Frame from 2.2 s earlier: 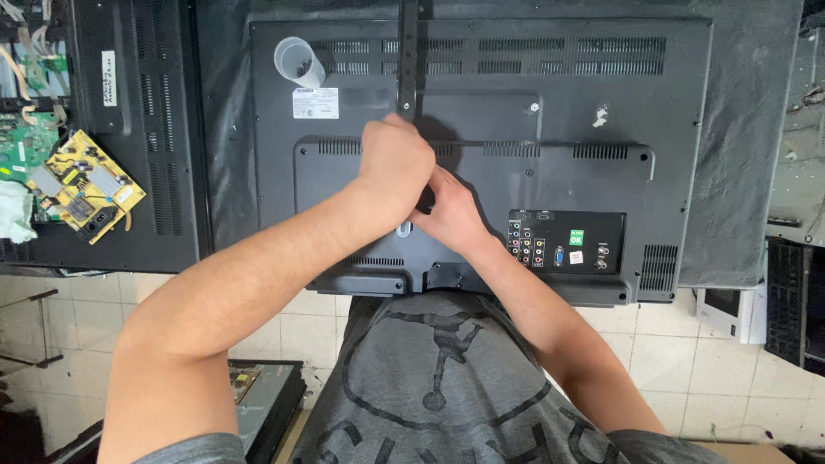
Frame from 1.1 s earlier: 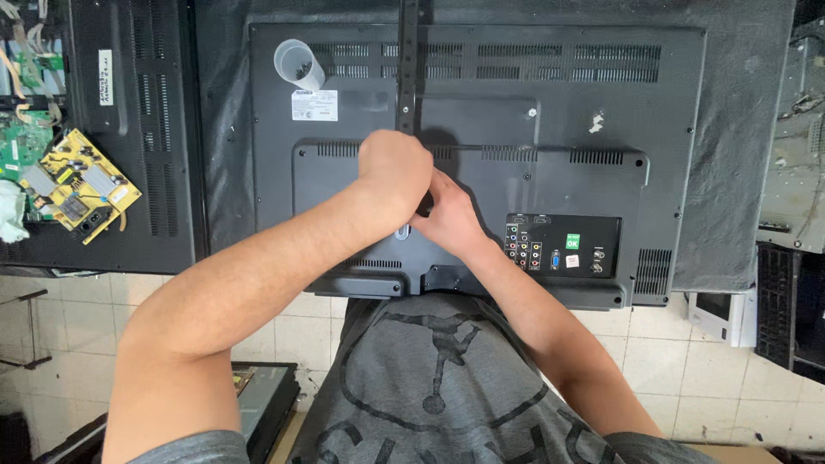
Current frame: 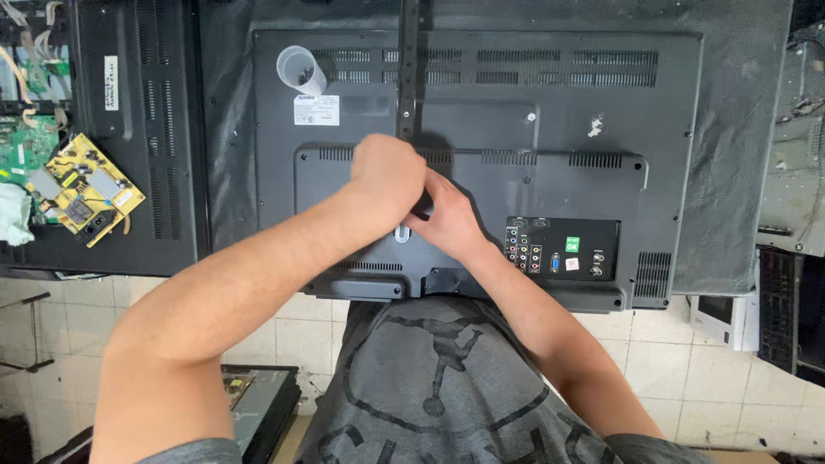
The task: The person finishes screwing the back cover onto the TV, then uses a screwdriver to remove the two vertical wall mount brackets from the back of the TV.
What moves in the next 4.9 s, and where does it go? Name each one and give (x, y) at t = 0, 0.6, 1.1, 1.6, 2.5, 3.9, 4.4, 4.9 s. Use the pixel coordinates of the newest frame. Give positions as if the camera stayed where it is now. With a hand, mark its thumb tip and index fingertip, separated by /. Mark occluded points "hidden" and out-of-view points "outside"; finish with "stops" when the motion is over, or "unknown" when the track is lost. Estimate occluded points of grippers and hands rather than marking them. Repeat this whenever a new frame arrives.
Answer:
blue and yellow screwdriver: hidden hidden (225, 217) (217, 171) (259, 137) hidden (256, 94) (280, 146)
left hand: (396, 173)/(393, 188) (399, 175)/(407, 193) (185, 208)/(199, 202) (229, 158)/(242, 165) (280, 132)/(280, 146) (309, 109)/(297, 80) (269, 101)/(254, 76) (305, 144)/(300, 120)
right hand: (401, 216)/(415, 169) (403, 219)/(417, 175) (471, 198)/(475, 184) (431, 211)/(432, 203) (264, 120)/(236, 82) (298, 68)/(313, 64) (284, 45)/(281, 37) (329, 139)/(330, 137)

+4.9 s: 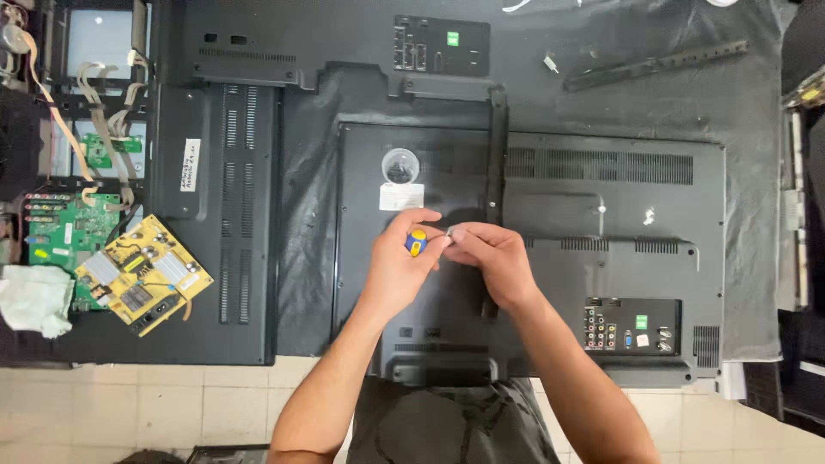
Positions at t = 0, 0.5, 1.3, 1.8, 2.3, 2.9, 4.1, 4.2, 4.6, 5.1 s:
blue and yellow screwdriver: (416, 242) (474, 267) (478, 277) (472, 271) (482, 277) (478, 275) (472, 273) (471, 269) (478, 267) (455, 248)
small screw: (449, 233) (510, 258) (501, 261) (493, 259) (498, 260) (500, 260) (512, 278) (509, 274) (506, 275) (503, 234)
left hand: (443, 241)/(439, 219) (501, 260)/(501, 251) (505, 275)/(502, 258) (500, 265)/(500, 254) (505, 268)/(507, 263) (504, 273)/(506, 259) (504, 289)/(498, 278) (503, 283)/(497, 272) (503, 281)/(504, 253) (403, 212)/(416, 227)
right hand: (455, 234)/(452, 231) (511, 270)/(508, 254) (506, 269)/(506, 251) (497, 266)/(501, 248) (500, 267)/(500, 253) (506, 265)/(509, 253) (515, 282)/(510, 279) (513, 280)/(508, 273) (510, 283)/(507, 276) (504, 242)/(505, 229)

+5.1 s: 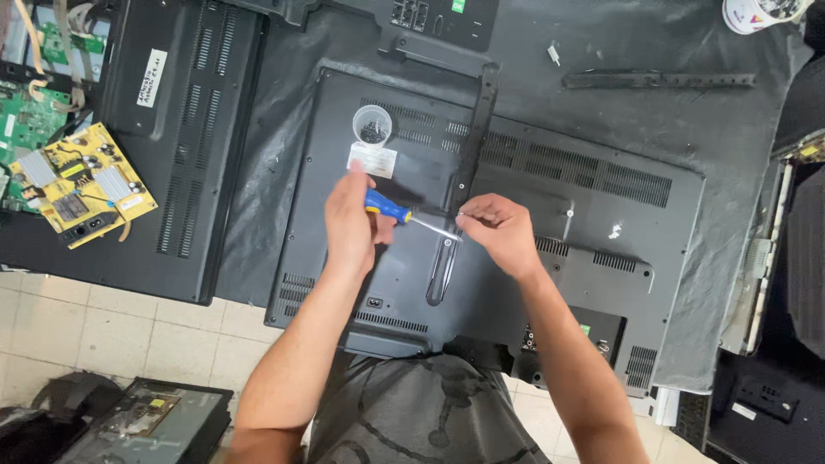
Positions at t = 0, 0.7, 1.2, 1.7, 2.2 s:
blue and yellow screwdriver: (405, 215) (374, 207) (373, 210) (350, 213) (410, 231)
small screw: (460, 214) (442, 199) (425, 193) (407, 188) (453, 216)
left hand: (356, 167)/(370, 186) (379, 202)/(341, 197) (373, 207)/(341, 198) (352, 212)/(321, 208) (416, 231)/(383, 223)
right hand: (460, 222)/(464, 210) (486, 210)/(490, 201) (451, 173)/(449, 179) (409, 186)/(406, 175) (450, 225)/(455, 210)

